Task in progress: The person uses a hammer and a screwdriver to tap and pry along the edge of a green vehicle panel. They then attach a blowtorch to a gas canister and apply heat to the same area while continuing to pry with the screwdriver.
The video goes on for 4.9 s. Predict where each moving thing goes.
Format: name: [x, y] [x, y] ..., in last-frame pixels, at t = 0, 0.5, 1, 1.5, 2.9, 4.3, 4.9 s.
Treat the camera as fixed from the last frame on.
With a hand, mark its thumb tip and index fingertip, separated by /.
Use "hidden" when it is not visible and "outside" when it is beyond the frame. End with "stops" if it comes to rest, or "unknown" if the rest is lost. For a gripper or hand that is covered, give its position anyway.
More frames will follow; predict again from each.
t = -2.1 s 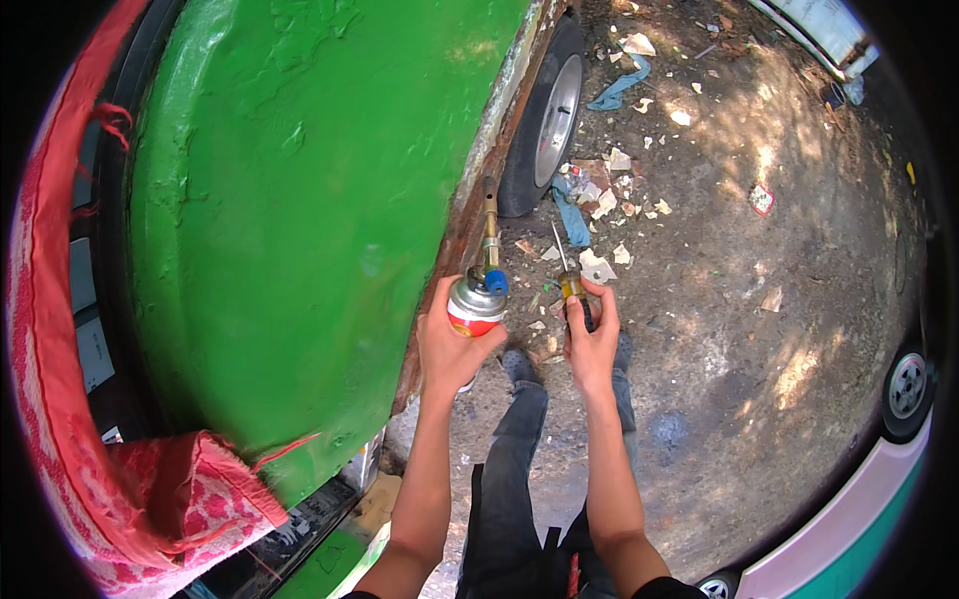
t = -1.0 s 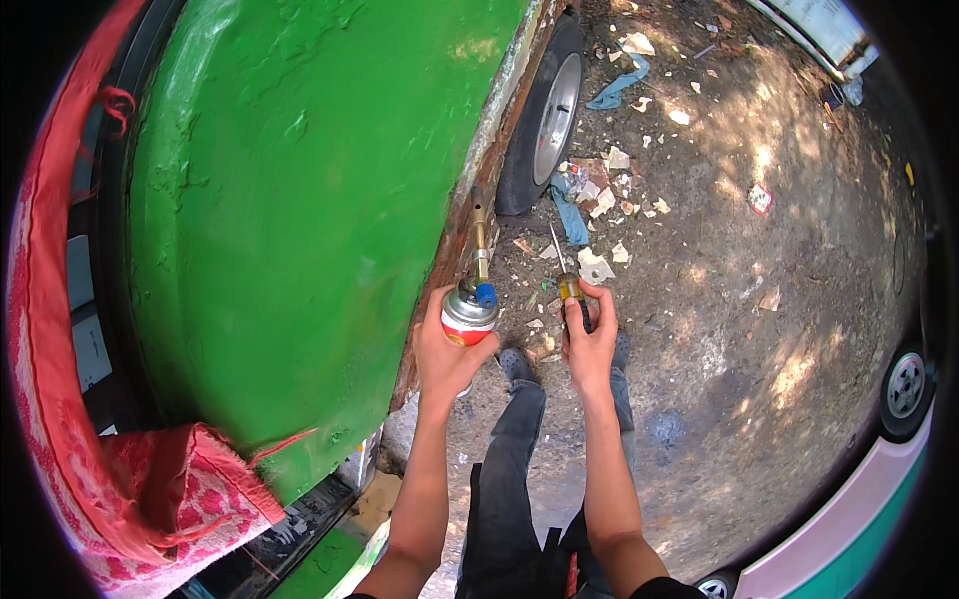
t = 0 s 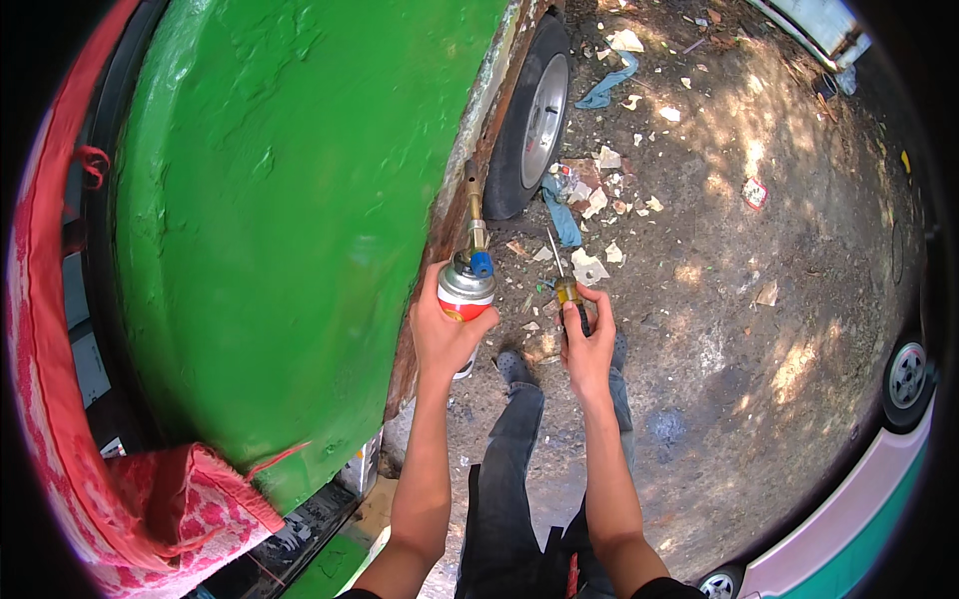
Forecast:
gas canister with blowtorch head: [466, 285] [469, 294] [474, 285] [474, 298] [499, 319] [435, 352] [434, 363]
yellow and black handled screwdriver: [566, 289] [574, 289] [575, 292] [569, 293] [496, 257] [484, 260] [484, 259]
left hand: [492, 309]/[462, 270] [496, 315]/[464, 277] [499, 306]/[468, 269] [497, 322]/[468, 277] [527, 336]/[506, 296] [464, 381]/[438, 328] [465, 388]/[437, 337]
right hand: [566, 305]/[573, 291] [574, 304]/[581, 291] [576, 308]/[582, 294] [571, 306]/[577, 293] [500, 271]/[508, 264] [489, 271]/[496, 261] [489, 265]/[493, 255]

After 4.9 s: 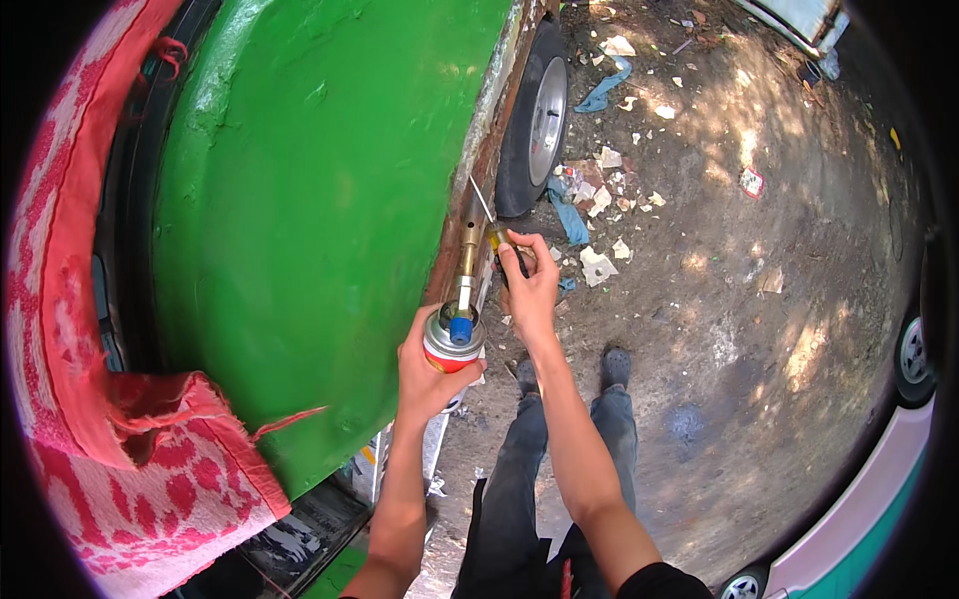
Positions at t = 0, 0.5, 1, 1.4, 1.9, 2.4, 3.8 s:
gas canister with blowtorch head: [453, 338] [516, 376] [562, 357] [497, 367] [483, 361] [472, 364] [462, 350]
yellow and black handled screwdriver: [499, 238] [530, 232] [572, 206] [535, 227] [497, 220] [488, 239] [488, 216]
left hand: [484, 363]/[455, 312] [548, 389]/[506, 349] [595, 364]/[547, 334] [532, 377]/[490, 335] [517, 379]/[479, 335] [508, 382]/[470, 336] [496, 371]/[455, 320]
right hand: [504, 243]/[507, 235] [539, 238]/[541, 230] [580, 220]/[579, 205] [537, 232]/[538, 218] [498, 232]/[504, 221] [491, 242]/[495, 238] [486, 230]/[492, 225]

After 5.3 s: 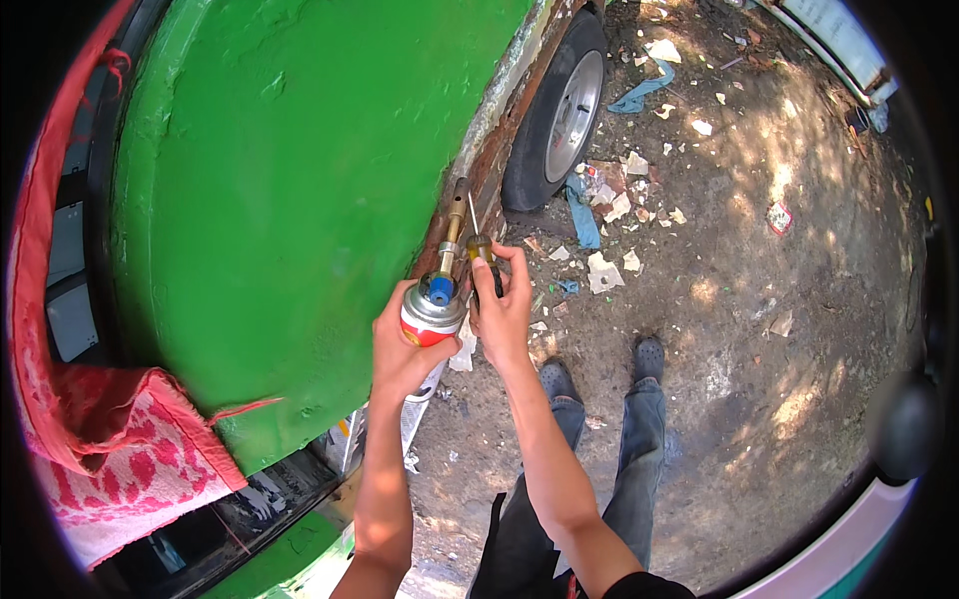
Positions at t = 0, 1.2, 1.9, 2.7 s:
yellow and black handled screwdriver: [479, 249] [484, 230] stops
right hand: [478, 258]/[486, 249] [479, 243]/[493, 233] [478, 246]/[497, 231] [476, 238]/[494, 227]

